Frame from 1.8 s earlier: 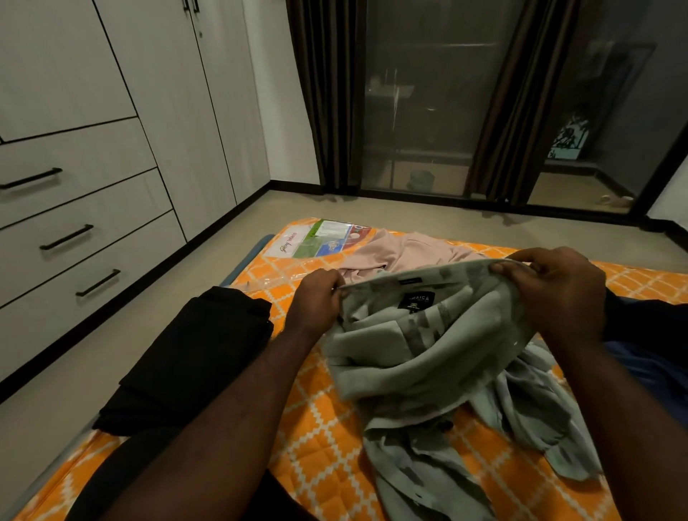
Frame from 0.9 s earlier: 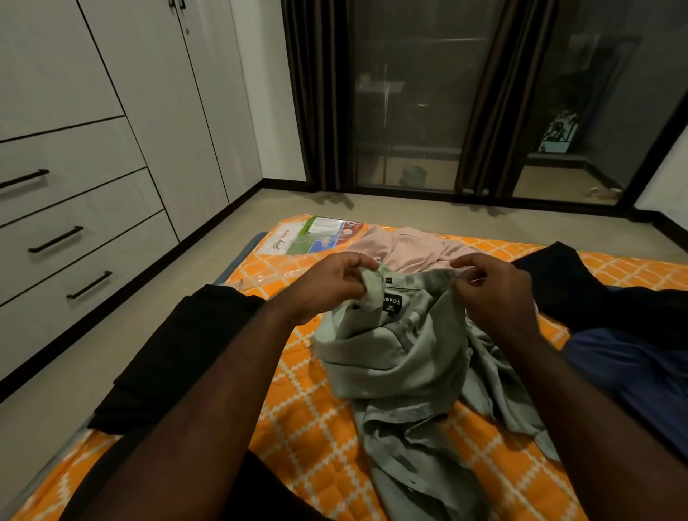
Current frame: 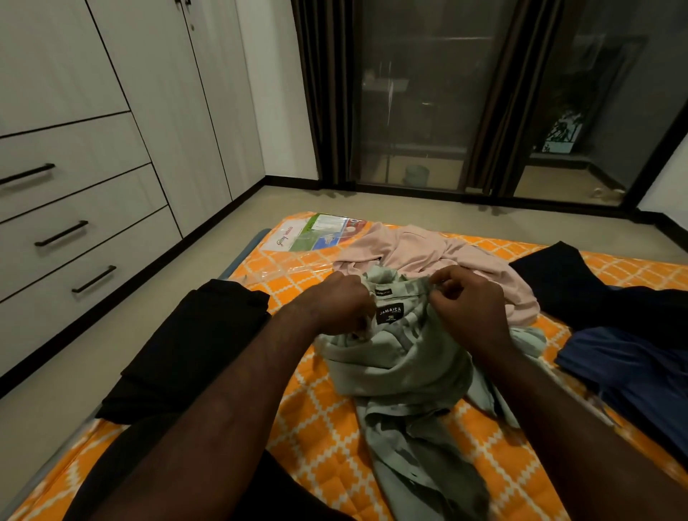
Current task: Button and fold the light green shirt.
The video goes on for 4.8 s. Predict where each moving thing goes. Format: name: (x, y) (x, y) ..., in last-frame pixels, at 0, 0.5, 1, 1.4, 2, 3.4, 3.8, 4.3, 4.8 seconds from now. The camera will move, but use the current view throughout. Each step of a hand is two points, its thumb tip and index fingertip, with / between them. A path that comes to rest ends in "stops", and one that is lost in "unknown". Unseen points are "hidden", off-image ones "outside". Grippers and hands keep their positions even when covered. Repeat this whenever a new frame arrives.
left hand: (365, 324)/(374, 316) (369, 281)/(365, 292) (381, 303)/(376, 306) (378, 304)/(378, 306) (380, 314)/(381, 311) (393, 304)/(371, 277) (405, 306)/(403, 317) (387, 300)/(381, 296) (402, 299)/(405, 289)
right hand: (434, 291)/(430, 279) (409, 299)/(404, 288) (396, 308)/(401, 297) (391, 312)/(398, 297) (385, 311)/(400, 303) (399, 314)/(408, 295) (408, 315)/(416, 300) (402, 314)/(422, 307) (414, 299)/(434, 285)

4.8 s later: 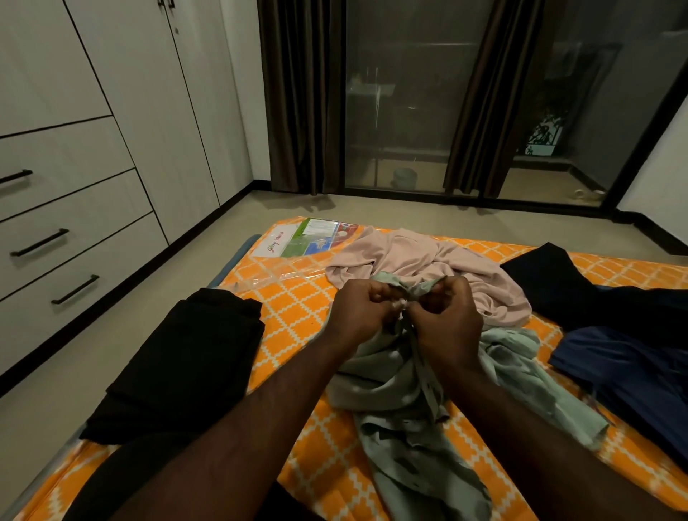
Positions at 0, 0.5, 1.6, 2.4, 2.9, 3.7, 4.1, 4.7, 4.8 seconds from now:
left hand: (398, 305)/(401, 295) (392, 307)/(394, 295) (397, 302)/(393, 304) (398, 302)/(397, 308) (403, 310)/(402, 308) (397, 296)/(399, 293) (398, 296)/(398, 294) (395, 296)/(394, 301) (395, 298)/(395, 300)
right hand: (411, 304)/(431, 290) (399, 309)/(419, 291) (401, 306)/(425, 294) (398, 310)/(421, 299) (402, 315)/(414, 315) (405, 309)/(405, 293) (401, 305)/(406, 289) (401, 310)/(402, 303) (400, 312)/(404, 306)

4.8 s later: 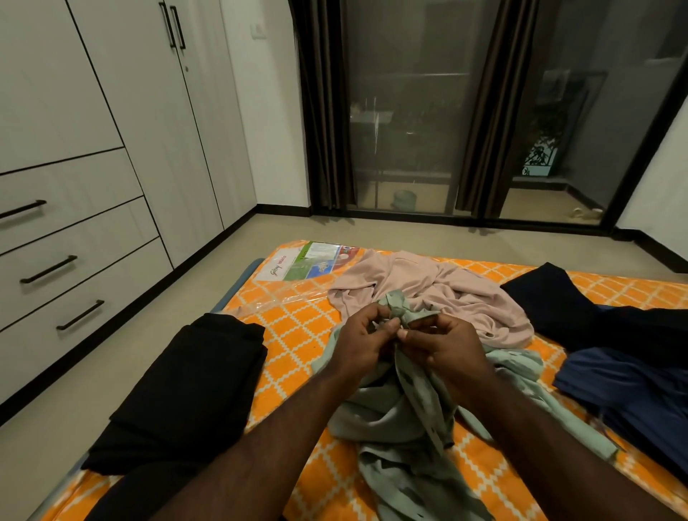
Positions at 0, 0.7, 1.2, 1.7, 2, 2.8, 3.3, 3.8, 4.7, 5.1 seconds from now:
left hand: (396, 321)/(396, 323) (401, 334)/(396, 332) (401, 334)/(395, 335) (397, 321)/(390, 312) (399, 326)/(397, 324) (390, 349)/(388, 342) (389, 344)/(382, 319) (366, 334)/(370, 324) (382, 330)/(368, 327) (387, 346)/(379, 289)
right hand: (401, 335)/(405, 329) (406, 344)/(405, 332) (404, 339)/(405, 334) (415, 334)/(404, 323) (413, 332)/(409, 328) (422, 319)/(421, 309) (395, 373)/(414, 344) (394, 360)/(411, 370) (403, 372)/(411, 368) (426, 333)/(427, 333)

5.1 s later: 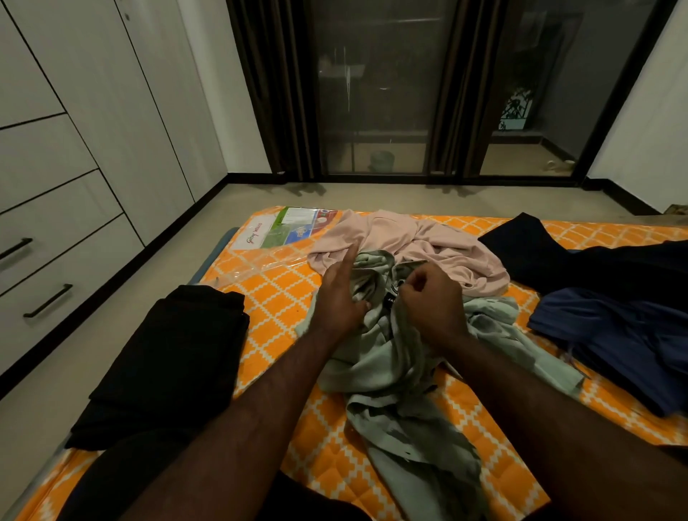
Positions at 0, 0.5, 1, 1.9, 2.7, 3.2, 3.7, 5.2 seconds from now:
left hand: (370, 303)/(358, 246) (346, 289)/(350, 277) (360, 274)/(363, 270) (392, 297)/(396, 303) (374, 289)/(377, 293) (378, 289)/(371, 274) (368, 283)/(375, 275) (379, 290)/(377, 287)
right hand: (407, 286)/(408, 286) (396, 296)/(372, 280) (385, 321)/(380, 307) (414, 309)/(402, 298) (391, 289)/(399, 276) (390, 281)/(386, 272) (388, 283)/(393, 270) (384, 289)/(397, 269)

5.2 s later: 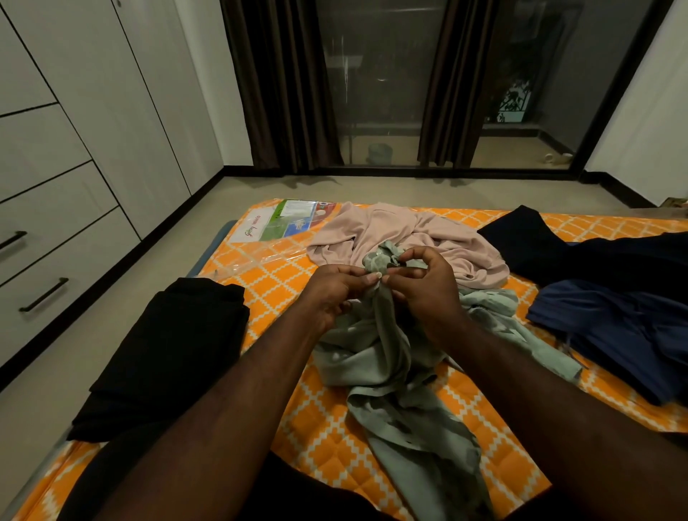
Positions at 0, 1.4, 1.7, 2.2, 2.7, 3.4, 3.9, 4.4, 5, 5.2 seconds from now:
left hand: (380, 282)/(378, 279) (380, 275)/(384, 281) (381, 275)/(382, 281) (378, 275)/(378, 282) (376, 270)/(376, 278) (382, 278)/(378, 279) (383, 272)/(379, 275) (377, 276)/(375, 279) (391, 282)/(401, 283) (390, 277)/(391, 284)
right hand: (385, 281)/(398, 260) (389, 276)/(398, 273) (388, 277)/(400, 268) (386, 276)/(396, 253) (385, 271)/(391, 260) (391, 280)/(410, 258) (399, 272)/(409, 258) (394, 277)/(401, 268) (400, 278)/(403, 270) (402, 276)/(404, 268)

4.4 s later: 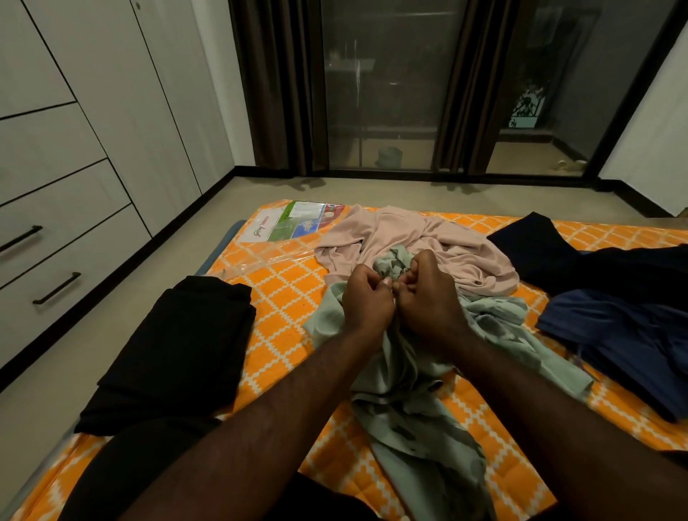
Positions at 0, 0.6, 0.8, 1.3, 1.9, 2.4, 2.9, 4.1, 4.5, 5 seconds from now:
light green shirt: (406, 370) (405, 370) (405, 369) (407, 370) (407, 369) (407, 368) (405, 367) (404, 372) (404, 373) (407, 384)
left hand: (384, 281)/(382, 283) (398, 287)/(408, 288) (397, 282)/(398, 289) (393, 280)/(391, 290) (394, 276)/(400, 278) (399, 276)/(402, 273) (379, 284)/(379, 281) (363, 288)/(358, 275) (365, 299)/(362, 288) (374, 291)/(378, 285)
right hand: (402, 282)/(408, 273) (407, 283)/(410, 275) (409, 281)/(412, 273) (402, 279)/(405, 275) (396, 280)/(408, 269) (399, 283)/(414, 277) (407, 279)/(415, 265) (371, 307)/(407, 328) (368, 309)/(396, 321) (367, 312)/(385, 304)

